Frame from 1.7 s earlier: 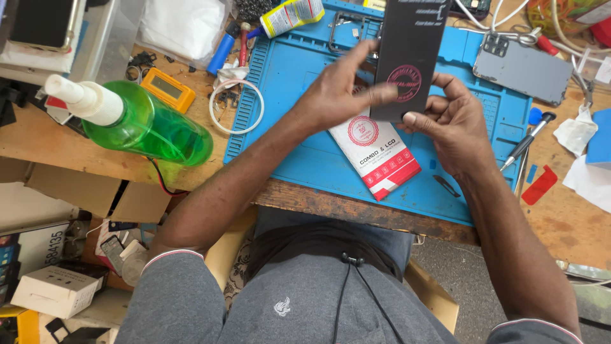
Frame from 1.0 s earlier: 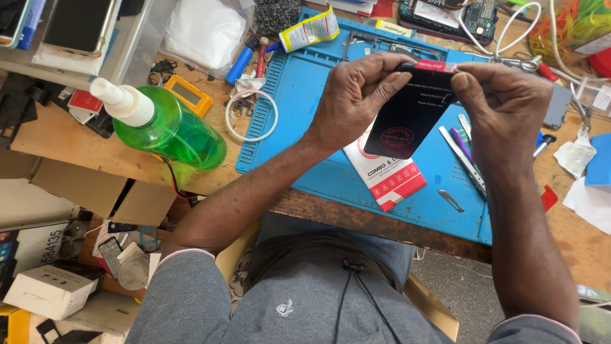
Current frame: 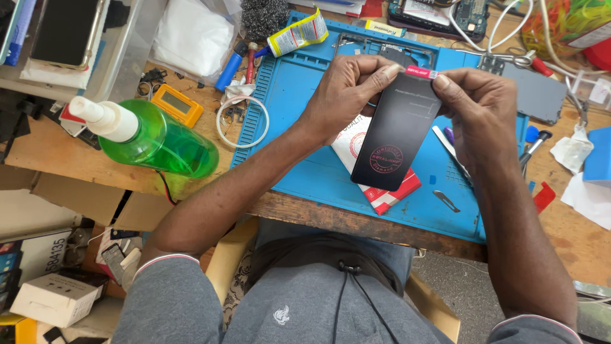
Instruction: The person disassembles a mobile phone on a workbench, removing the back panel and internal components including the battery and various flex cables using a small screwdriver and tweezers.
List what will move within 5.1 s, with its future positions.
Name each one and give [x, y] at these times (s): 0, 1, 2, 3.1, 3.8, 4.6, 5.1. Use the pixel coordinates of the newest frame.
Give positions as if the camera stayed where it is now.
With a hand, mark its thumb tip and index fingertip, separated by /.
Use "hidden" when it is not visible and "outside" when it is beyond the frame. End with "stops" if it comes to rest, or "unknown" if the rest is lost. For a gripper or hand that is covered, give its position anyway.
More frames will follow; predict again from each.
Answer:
smartphone body with black screen and exposed battery: [396, 129] [394, 139] [406, 89] [428, 64] [373, 140] [373, 154] [372, 142]
hollow dark phone midframe: [384, 51] [384, 51] [384, 51] [384, 51] [397, 58] [409, 62] [379, 62]
left hand: [395, 68]/[408, 80] [389, 98]/[396, 95] [388, 105]/[390, 99] [342, 38]/[344, 34] [362, 59]/[364, 48] [356, 52]/[354, 54] [326, 58]/[323, 51]
right hand: [435, 84]/[431, 81] [421, 99]/[419, 93] [414, 105]/[415, 94] [439, 92]/[436, 74] [376, 188]/[378, 159] [488, 86]/[483, 74] [377, 179]/[396, 132]

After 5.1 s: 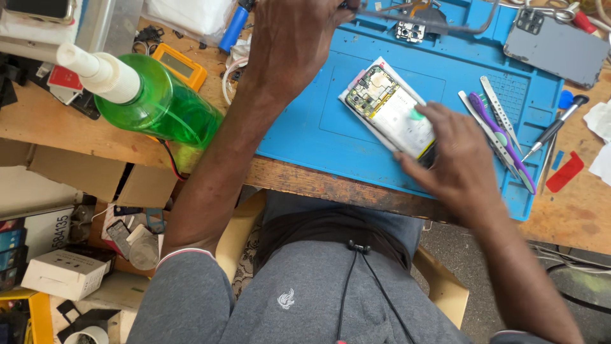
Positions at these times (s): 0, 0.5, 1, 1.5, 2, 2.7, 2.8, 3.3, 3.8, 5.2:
smartphone body with black screen and exposed battery: [396, 114] [385, 108] stops
hollow dark phone midframe: [425, 11] [409, 104] [391, 101] [387, 103] [383, 108] [388, 108] [389, 107] stops
left hand: [349, 14]/[346, 5] [358, 111]/[364, 106] [349, 119]/[357, 112] [345, 119]/[355, 111] [343, 122]/[365, 109] [346, 121]/[376, 110] [345, 120]/[376, 110] [347, 121]/[379, 108] stops
right hand: [397, 156]/[422, 103] [440, 129]/[441, 119] [392, 121]/[400, 105] [397, 116]/[402, 99] [393, 118]/[398, 102] [396, 118]/[402, 102] [396, 118]/[403, 102] [398, 121]/[402, 104] stops

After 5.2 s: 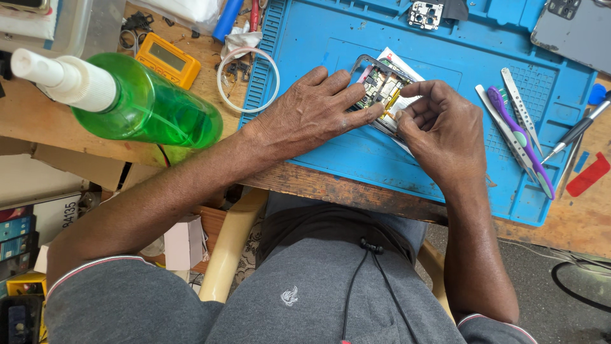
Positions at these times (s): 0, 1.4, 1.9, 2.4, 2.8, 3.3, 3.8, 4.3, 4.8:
hollow dark phone midframe: [394, 97] [392, 102] [391, 103] [391, 103] [389, 103] [390, 102] [404, 111] [402, 117] [402, 116]
black motherboard cover with silver camera bracket: [435, 11] [435, 11] [435, 11] [435, 11] [435, 11] [435, 11] [421, 7] [435, 37] [383, 92]
left hand: [349, 115]/[382, 103] [342, 114]/[372, 104] [341, 116]/[371, 104] [346, 119]/[370, 104] [340, 112]/[367, 105] [336, 115]/[349, 103] [336, 115]/[342, 110] [335, 121]/[344, 115] [335, 121]/[344, 113]
right hand: [402, 115]/[407, 95] [406, 137]/[381, 116] [404, 136]/[380, 115] [405, 134]/[379, 116] [406, 135]/[378, 115] [402, 127]/[375, 113] [444, 17]/outside [452, 29]/[455, 6] [395, 75]/[390, 60]

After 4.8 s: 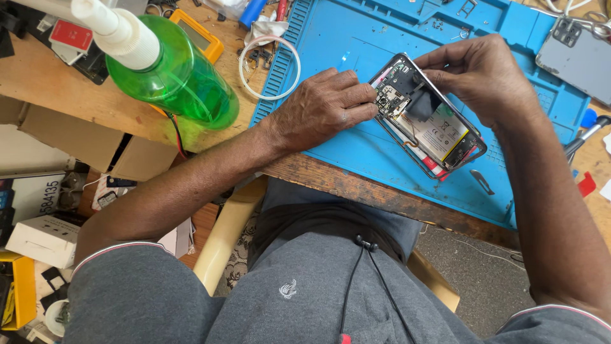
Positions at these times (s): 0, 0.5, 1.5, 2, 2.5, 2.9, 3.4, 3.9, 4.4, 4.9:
smartphone body with black screen and exposed battery: [427, 118] [427, 118] [400, 95] [419, 106] [416, 112] [421, 104] [406, 145] [409, 150] [425, 130] [448, 90]
hollow dark phone midframe: [428, 116] [430, 119] [397, 99] [417, 109] [416, 114] [421, 106] [405, 146] [409, 150] [425, 132] [446, 93]
black motherboard cover with silver camera bracket: [406, 94] [404, 96] [395, 89] [402, 91] [401, 94] [407, 82] [405, 107] [411, 114] [437, 91] [463, 50]
left hand: [360, 116]/[371, 109] [365, 119]/[376, 113] [372, 115]/[386, 76] [370, 108]/[389, 71] [374, 120]/[362, 82] [359, 111]/[350, 79] [375, 90]/[402, 84] [386, 97]/[409, 105] [414, 70]/[433, 88] [437, 24]/[448, 53]
right hand: [420, 79]/[415, 64] [449, 65]/[448, 50] [402, 115]/[404, 90] [408, 134]/[420, 89] [415, 152]/[439, 89] [416, 146]/[448, 76] [419, 118]/[443, 78] [425, 110]/[433, 84] [475, 71]/[471, 78] [498, 36]/[493, 44]

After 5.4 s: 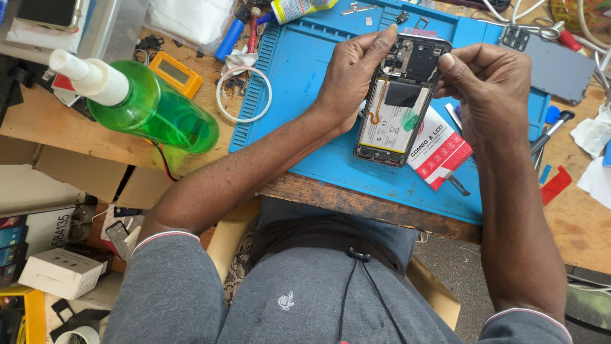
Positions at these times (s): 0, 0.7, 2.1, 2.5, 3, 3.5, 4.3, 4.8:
smartphone body with black screen and exposed battery: [403, 99] [438, 64] [439, 81] [442, 81] [425, 79] [399, 104] [424, 111] [427, 113]
hollow dark phone midframe: [403, 101] [438, 68] [437, 86] [456, 67] [434, 65] [400, 92] [425, 102] [431, 102]
black motherboard cover with silver camera bracket: [413, 63] [453, 49] hidden hidden hidden hidden hidden hidden
left hand: [389, 35]/[410, 55] [429, 44]/[447, 21] [390, 51]/[377, 61] [428, 73]/[436, 52] [379, 66]/[380, 55] [382, 89]/[383, 81] [392, 100]/[393, 89] [392, 101]/[393, 88]
right hand: [442, 57]/[441, 61] [496, 45]/[500, 38] [470, 106]/[474, 92] [484, 94]/[492, 71] [458, 94]/[465, 72] [416, 104]/[418, 94] [448, 115]/[457, 105] [468, 120]/[479, 109]

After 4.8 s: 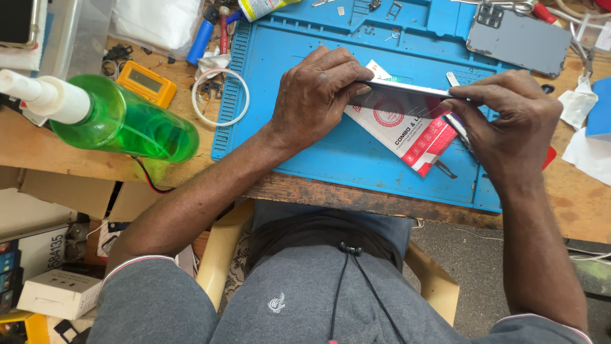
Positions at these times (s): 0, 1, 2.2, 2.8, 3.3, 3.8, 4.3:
smartphone body with black screen and exposed battery: [406, 99] [402, 79] [406, 101] [393, 94] [390, 91] [401, 72] [432, 84]
hollow dark phone midframe: [409, 88] [400, 57] [407, 91] [394, 83] [390, 81] [409, 56] [440, 64]
left hand: [369, 91]/[368, 77] [370, 80]/[377, 50] [393, 98]/[400, 84] [368, 92]/[373, 67] [347, 84]/[347, 68] [358, 64]/[361, 39] [428, 68]/[437, 51]
right hand: [449, 103]/[458, 91] [431, 88]/[442, 70] [418, 98]/[423, 91] [410, 98]/[418, 82] [430, 98]/[435, 79] [447, 95]/[456, 80] [467, 84]/[479, 57]

